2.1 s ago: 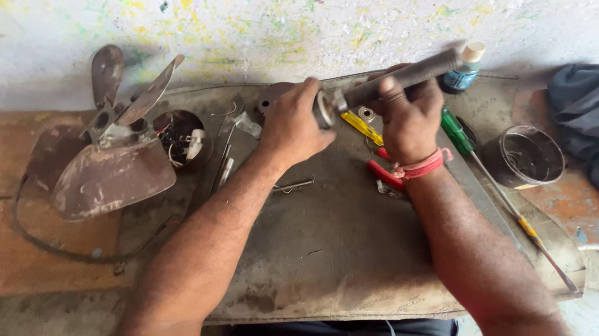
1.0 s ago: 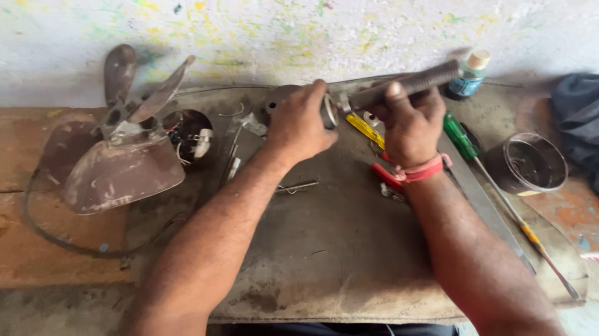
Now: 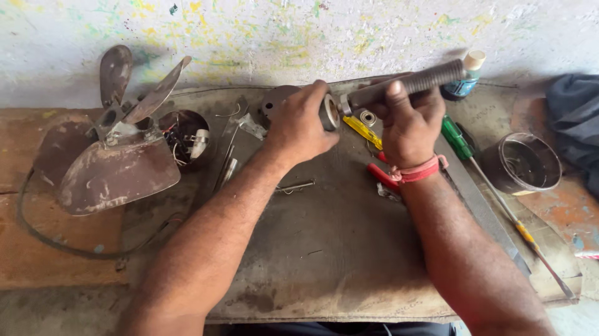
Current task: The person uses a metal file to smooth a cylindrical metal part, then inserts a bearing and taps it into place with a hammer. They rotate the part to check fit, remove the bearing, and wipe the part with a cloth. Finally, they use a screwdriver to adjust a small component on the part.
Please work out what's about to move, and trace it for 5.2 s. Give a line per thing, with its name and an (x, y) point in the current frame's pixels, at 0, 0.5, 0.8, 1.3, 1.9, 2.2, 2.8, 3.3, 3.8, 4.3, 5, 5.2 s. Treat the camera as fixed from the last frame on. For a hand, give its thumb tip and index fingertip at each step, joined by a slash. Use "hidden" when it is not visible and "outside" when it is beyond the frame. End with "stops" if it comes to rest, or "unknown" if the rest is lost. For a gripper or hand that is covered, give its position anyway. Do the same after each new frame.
cylindrical motor rotor with shaft: (326, 112) (323, 110) (323, 112) (324, 108) (300, 87) (304, 92) (308, 96) (310, 96) (309, 96) (304, 95) (304, 94) (306, 98)
thick threaded steel rod: (406, 85) (402, 82) (419, 82) (419, 84) (353, 103) (369, 95) (347, 101) (394, 83) (393, 85) (356, 98) (342, 101) (374, 83)
left hand: (332, 134)/(323, 91) (328, 134)/(318, 92) (332, 130)/(322, 88) (347, 132)/(332, 81) (326, 108)/(295, 72) (315, 111)/(300, 73) (318, 113)/(306, 76) (318, 113)/(305, 74) (325, 113)/(304, 80) (318, 113)/(293, 66) (319, 113)/(303, 80) (318, 115)/(301, 77)
right hand: (394, 81)/(396, 80) (386, 84)/(387, 81) (408, 71)/(410, 63) (429, 70)/(405, 76) (353, 109)/(356, 81) (365, 108)/(365, 84) (344, 119)/(358, 76) (371, 105)/(401, 64) (389, 94)/(393, 73) (354, 118)/(366, 76) (341, 126)/(347, 90) (373, 102)/(386, 74)

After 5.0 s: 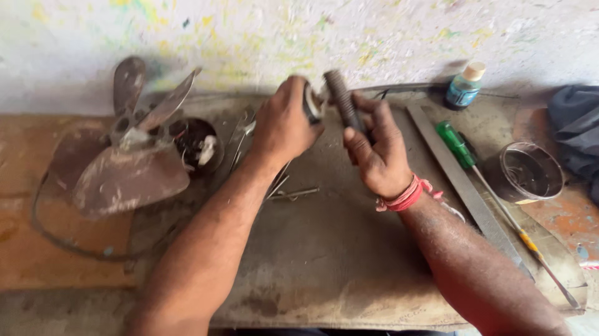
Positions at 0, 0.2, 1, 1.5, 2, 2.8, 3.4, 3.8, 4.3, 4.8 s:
thick threaded steel rod: (348, 110) (378, 93) (349, 105) (400, 92) (404, 92) (371, 102) (443, 80) (350, 109) (353, 108) (348, 109)
left hand: (325, 121)/(310, 90) (324, 123)/(308, 87) (329, 112)/(311, 88) (326, 128)/(311, 90) (326, 125)/(313, 89) (345, 128)/(318, 86) (319, 124)/(307, 84) (322, 119)/(308, 81) (325, 115)/(311, 78) (323, 120)/(308, 86)
right hand: (347, 134)/(353, 100) (378, 111)/(390, 85) (385, 104)/(389, 90) (383, 108)/(399, 82) (387, 107)/(400, 82) (376, 113)/(378, 92) (434, 102)/(450, 66) (349, 128)/(359, 96) (351, 136)/(356, 105) (348, 132)/(353, 104)

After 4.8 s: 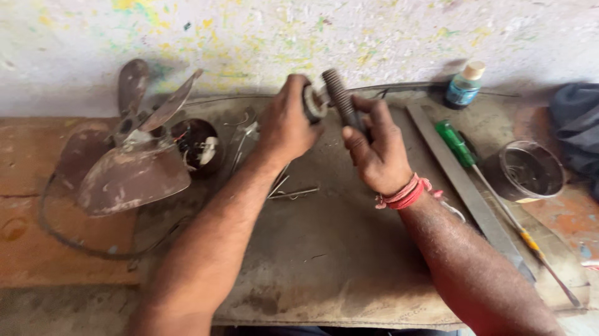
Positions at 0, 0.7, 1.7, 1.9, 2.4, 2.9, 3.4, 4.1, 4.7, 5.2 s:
cylindrical motor rotor with shaft: (312, 103) (315, 111) (318, 109) (315, 105) (315, 106) (310, 107) (314, 106) (314, 109) (314, 103) (330, 131)
thick threaded steel rod: (346, 110) (388, 93) (356, 106) (443, 85) (445, 81) (435, 81) (407, 87) (364, 107) (368, 109) (390, 115)
left hand: (321, 122)/(306, 88) (325, 126)/(314, 89) (323, 127)/(314, 91) (323, 123)/(309, 87) (322, 121)/(308, 87) (320, 120)/(305, 88) (326, 121)/(311, 88) (322, 128)/(314, 93) (328, 116)/(309, 77) (351, 143)/(332, 113)
right hand: (346, 134)/(351, 105) (388, 113)/(400, 90) (360, 117)/(368, 92) (403, 109)/(420, 83) (426, 105)/(446, 81) (415, 99)/(435, 74) (395, 108)/(406, 90) (364, 116)/(367, 104) (365, 125)/(381, 92) (389, 137)/(400, 98)

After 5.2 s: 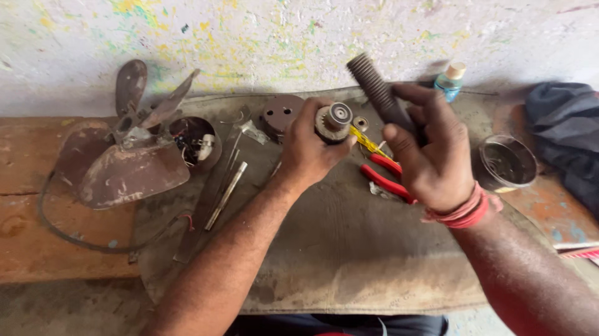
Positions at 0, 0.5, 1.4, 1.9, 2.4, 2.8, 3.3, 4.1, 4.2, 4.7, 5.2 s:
thick threaded steel rod: (390, 107) (447, 82) (428, 105) (402, 123) (401, 127) (394, 121) (401, 119) hidden hidden hidden hidden
short bent white wire: (379, 147) (379, 147) (379, 147) (379, 147) (379, 147) (379, 147) (379, 147) (379, 147) (379, 147) (370, 126) (359, 100)
left hand: (352, 136)/(334, 107) (349, 145)/(334, 119) (347, 143)/(335, 116) (345, 144)/(334, 114) (350, 150)/(337, 117) (348, 137)/(332, 107) (343, 147)/(330, 108) (335, 142)/(326, 110) (335, 140)/(327, 111) (341, 144)/(340, 116) (358, 138)/(350, 111)
right hand: (389, 128)/(400, 91) (422, 114)/(443, 79) (427, 120)/(441, 89) (404, 136)/(413, 107) (398, 139)/(406, 114) (396, 140)/(403, 122) (383, 125)/(391, 119) (384, 96)/(387, 93) (393, 96)/(397, 87) (379, 111)/(372, 104) (352, 135)/(361, 113)

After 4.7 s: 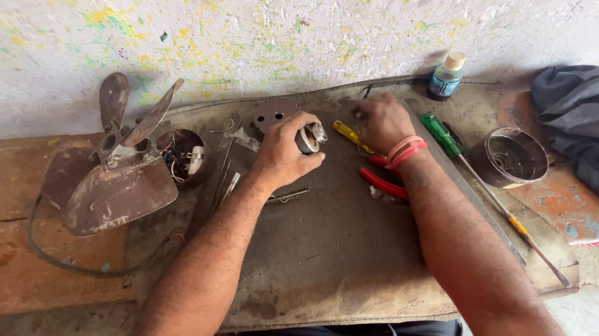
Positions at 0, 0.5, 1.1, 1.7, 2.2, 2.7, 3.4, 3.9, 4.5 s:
cylindrical motor rotor with shaft: (307, 140) (309, 141) (306, 133) (302, 133) (304, 133) (309, 136) (311, 134) (283, 121) (295, 132)
thick threaded steel rod: hidden hidden hidden hidden hidden (390, 150) (390, 150) (391, 136) (346, 124)
small loose ball bearing: (342, 130) (327, 132) (345, 131) (358, 130) (350, 120) (314, 127) (321, 124) (293, 108) (311, 124)
short bent white wire: (357, 138) (327, 116) (354, 132) (335, 160) (330, 167) stops
left hand: (321, 155)/(317, 126) (336, 150)/(325, 122) (330, 140)/(317, 122) (328, 138)/(312, 122) (332, 141)/(317, 118) (328, 138)/(319, 114) (324, 137)/(317, 106) (310, 117)/(291, 96) (325, 141)/(316, 115)
right hand: (361, 115)/(353, 108) (328, 148)/(334, 125) (358, 115)/(348, 115) (340, 140)/(346, 126) (351, 124)/(349, 106) (327, 133)/(316, 113) (320, 140)/(331, 94) (389, 157)/(404, 140) (353, 141)/(356, 111)

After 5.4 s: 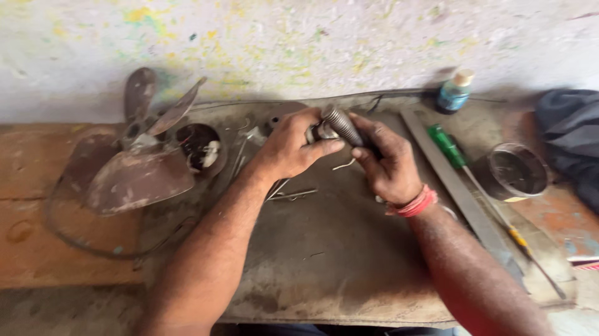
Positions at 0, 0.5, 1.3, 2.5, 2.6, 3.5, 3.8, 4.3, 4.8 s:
cylindrical motor rotor with shaft: (314, 133) (330, 146) (319, 139) (325, 145) (321, 143) (299, 138) (306, 140) (315, 141) (317, 146)
thick threaded steel rod: (353, 133) (370, 128) (368, 137) (373, 130) (373, 133) (341, 146) (396, 116) (381, 126) (386, 131)
small loose ball bearing: (328, 131) (344, 142) (336, 133) (340, 141) (336, 139) (327, 136) (323, 135) (331, 138) (336, 144)
left hand: (342, 144)/(336, 125) (349, 160)/(343, 133) (345, 149)/(334, 119) (349, 158)/(344, 127) (348, 157)/(341, 127) (329, 149)/(324, 128) (334, 155)/(329, 128) (338, 155)/(333, 128) (340, 159)/(340, 134)
right hand: (356, 151)/(356, 118) (354, 143)/(357, 141) (364, 153)/(369, 126) (369, 141)/(362, 131) (367, 144)/(367, 124) (347, 163)/(346, 128) (381, 128)/(388, 113) (373, 139)/(382, 116) (377, 139)/(384, 118)

